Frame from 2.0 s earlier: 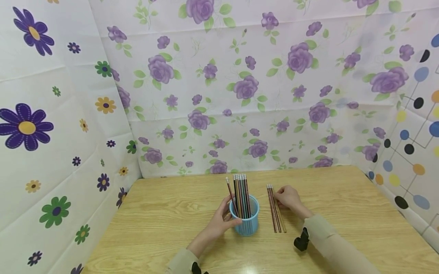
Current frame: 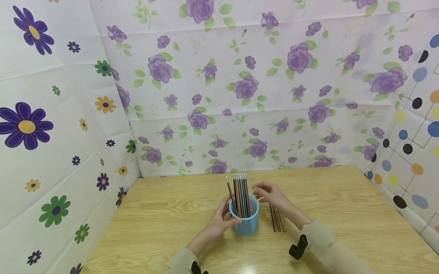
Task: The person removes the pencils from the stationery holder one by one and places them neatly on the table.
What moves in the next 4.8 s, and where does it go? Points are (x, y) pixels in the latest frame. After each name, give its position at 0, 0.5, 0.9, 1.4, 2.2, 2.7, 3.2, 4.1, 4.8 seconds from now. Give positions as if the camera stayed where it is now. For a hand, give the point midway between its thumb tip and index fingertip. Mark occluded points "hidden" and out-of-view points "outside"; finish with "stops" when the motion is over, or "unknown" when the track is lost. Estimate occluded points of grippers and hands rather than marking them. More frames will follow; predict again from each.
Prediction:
red striped pencil: (248, 199) (248, 199) (248, 199) (248, 199) (250, 199) (252, 197) (252, 195) (255, 192) (257, 190)

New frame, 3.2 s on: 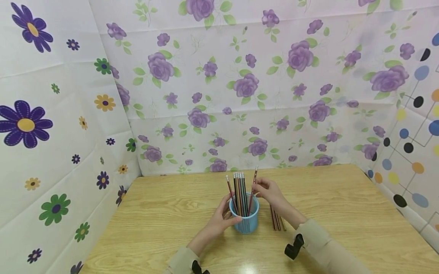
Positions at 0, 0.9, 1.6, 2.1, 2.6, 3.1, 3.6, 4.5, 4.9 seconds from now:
red striped pencil: (252, 193) (255, 191) (257, 189) (259, 187) (262, 186) (265, 183) (268, 182) (273, 181) (275, 181)
right hand: (249, 184) (252, 181) (255, 179) (257, 176) (260, 174) (264, 171) (268, 171) (272, 171) (275, 171)

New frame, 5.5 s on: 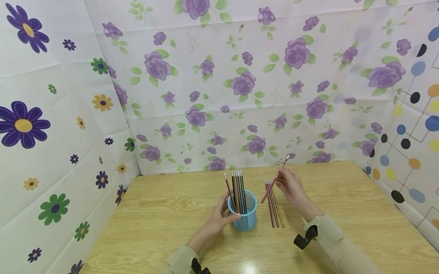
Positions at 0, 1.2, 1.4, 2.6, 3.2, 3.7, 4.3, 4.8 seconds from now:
red striped pencil: (275, 180) (277, 189) (278, 191) (280, 200) stops
right hand: (274, 169) (276, 178) (275, 180) (276, 187) (276, 188) (275, 189) (273, 192) (272, 193)

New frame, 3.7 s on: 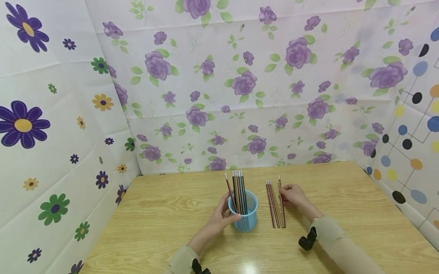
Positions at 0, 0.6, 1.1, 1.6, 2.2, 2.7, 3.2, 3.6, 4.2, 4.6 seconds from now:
red striped pencil: (282, 202) (281, 203) (280, 204) (280, 204) (282, 211) stops
right hand: (276, 190) (274, 192) (273, 193) (273, 192) (274, 184) (266, 179) (256, 185) (250, 188) (245, 189) (242, 189)

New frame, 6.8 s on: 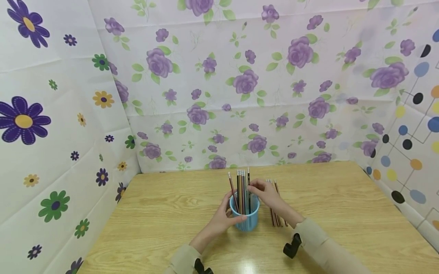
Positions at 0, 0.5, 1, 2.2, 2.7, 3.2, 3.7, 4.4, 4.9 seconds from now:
dark green striped pencil: (249, 193) (252, 190) (255, 188) (263, 181) (267, 181) (271, 180) (277, 182) (283, 189) (285, 194)
right hand: (245, 185) (249, 179) (251, 176) (262, 169) (265, 169) (269, 167) (273, 170) (275, 175) (279, 180)

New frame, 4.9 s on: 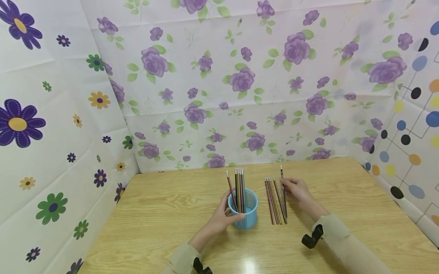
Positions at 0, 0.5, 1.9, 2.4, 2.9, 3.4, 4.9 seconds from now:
dark green striped pencil: (284, 192) (286, 193) (287, 199) (284, 200) stops
right hand: (277, 178) (279, 179) (279, 186) (277, 188) (275, 188) (273, 189) (277, 185)

